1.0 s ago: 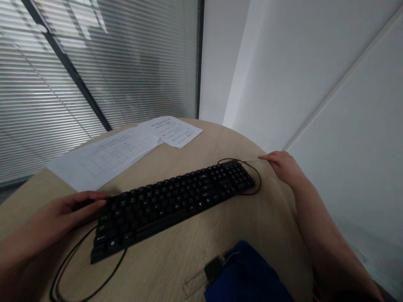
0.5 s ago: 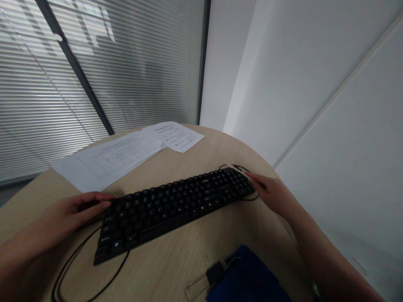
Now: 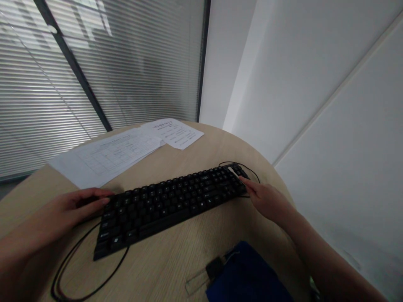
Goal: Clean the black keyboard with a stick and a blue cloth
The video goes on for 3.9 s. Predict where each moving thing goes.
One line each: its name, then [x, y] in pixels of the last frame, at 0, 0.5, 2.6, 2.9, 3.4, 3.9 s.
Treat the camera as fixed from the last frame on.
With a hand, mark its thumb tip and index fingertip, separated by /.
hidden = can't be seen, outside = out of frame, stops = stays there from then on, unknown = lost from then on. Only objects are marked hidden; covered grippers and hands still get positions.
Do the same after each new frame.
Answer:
thin white cleaning stick: [236, 175] [245, 189] [260, 193] [257, 183] [248, 183] [258, 181]
right hand: [248, 188]/[239, 178] [263, 204]/[249, 194] [280, 209]/[265, 198] [279, 192]/[269, 185] [264, 181]/[256, 182] [272, 180]/[265, 182]

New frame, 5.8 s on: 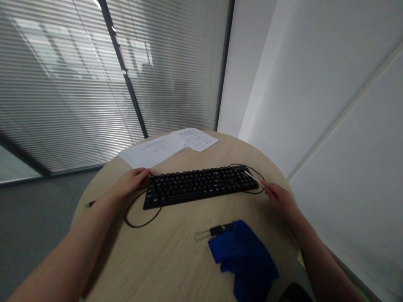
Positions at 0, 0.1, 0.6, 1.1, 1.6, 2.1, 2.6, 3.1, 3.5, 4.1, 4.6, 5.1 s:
thin white cleaning stick: [254, 178] [257, 178] [250, 147] [236, 155] [236, 157] [235, 158] [234, 158] [232, 158] [231, 160] [230, 160] [223, 161] [224, 161]
left hand: [152, 171]/[152, 178] [152, 171]/[152, 178] [155, 169]/[153, 179] [140, 169]/[139, 175] [138, 177]/[137, 175] [136, 175]/[136, 177] [137, 174]/[135, 177] [152, 170]/[151, 175] [160, 176]/[159, 182] [157, 175]/[158, 179] [158, 172]/[157, 178] [156, 171]/[157, 178]
right hand: [266, 189]/[259, 184] [268, 189]/[261, 184] [257, 158]/[250, 156] [244, 162]/[240, 161] [244, 164]/[240, 164] [243, 164]/[239, 163] [242, 164]/[239, 163] [241, 164]/[237, 163] [240, 165]/[236, 164] [240, 165]/[235, 164] [234, 166]/[227, 164] [234, 167]/[228, 164]

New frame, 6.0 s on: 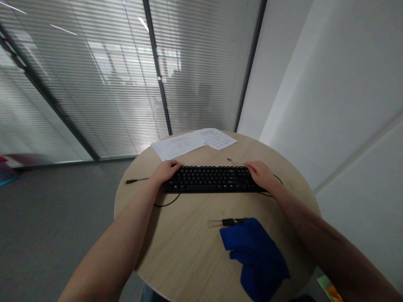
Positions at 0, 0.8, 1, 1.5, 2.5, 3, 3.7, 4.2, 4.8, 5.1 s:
thin white cleaning stick: [238, 163] [212, 203] [213, 202] [200, 202] stops
blue cloth: [256, 255] [256, 255] [256, 255] [263, 266] [257, 208] [239, 197] [225, 202] [237, 191] [222, 188] [214, 197]
black wire keycap puller: [227, 222] [227, 222] [227, 222] [227, 222] [207, 205] [210, 204] [200, 209] stops
left hand: [181, 165]/[181, 167] [181, 166]/[182, 168] [182, 166]/[182, 168] [182, 164]/[183, 165] [196, 167]/[198, 166] [223, 181]/[230, 171] [202, 168]/[202, 168] [188, 168]/[188, 168] [174, 164]/[176, 167] [170, 173]/[174, 172]
right hand: [248, 168]/[242, 166] [227, 200]/[221, 202] [226, 202]/[222, 202] [246, 255]/[239, 242] [256, 185]/[243, 177] [239, 176]/[235, 168] [233, 171]/[235, 180] [268, 152]/[262, 159] [192, 150]/[190, 150] [181, 170]/[177, 172]

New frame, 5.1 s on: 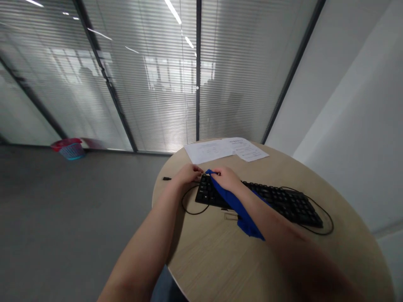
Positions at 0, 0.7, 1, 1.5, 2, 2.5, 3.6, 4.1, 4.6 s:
blue cloth: [238, 207] [240, 210] [240, 209] [240, 210] [240, 210] [238, 210] [241, 210] [241, 213] [241, 216]
right hand: [211, 173]/[208, 174] [209, 176]/[208, 180] [208, 178]/[203, 177] [208, 177]/[203, 177] [210, 177]/[203, 176] [210, 177]/[205, 175] [216, 178]/[214, 174] stops

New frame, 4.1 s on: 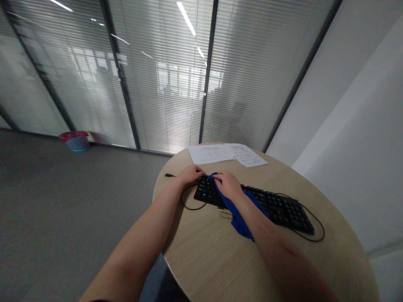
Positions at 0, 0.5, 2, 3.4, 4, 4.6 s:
blue cloth: [237, 215] [237, 218] [238, 215] [243, 221] stops
right hand: [216, 179]/[212, 176] [218, 179]/[212, 176] [224, 176]/[218, 177] [219, 181]/[215, 179] stops

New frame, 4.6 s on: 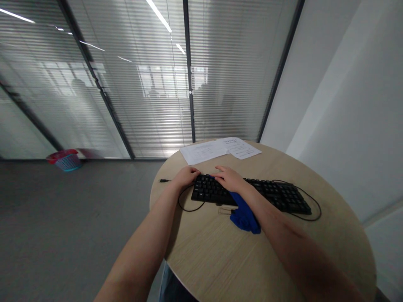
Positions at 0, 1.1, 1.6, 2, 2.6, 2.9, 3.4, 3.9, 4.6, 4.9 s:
right hand: [216, 178]/[210, 176] [219, 175]/[215, 175] [219, 177]/[214, 177] [218, 178]/[213, 176] [217, 176]/[213, 176] [219, 175]/[214, 176] [224, 171]/[220, 172] [222, 176]/[219, 177] stops

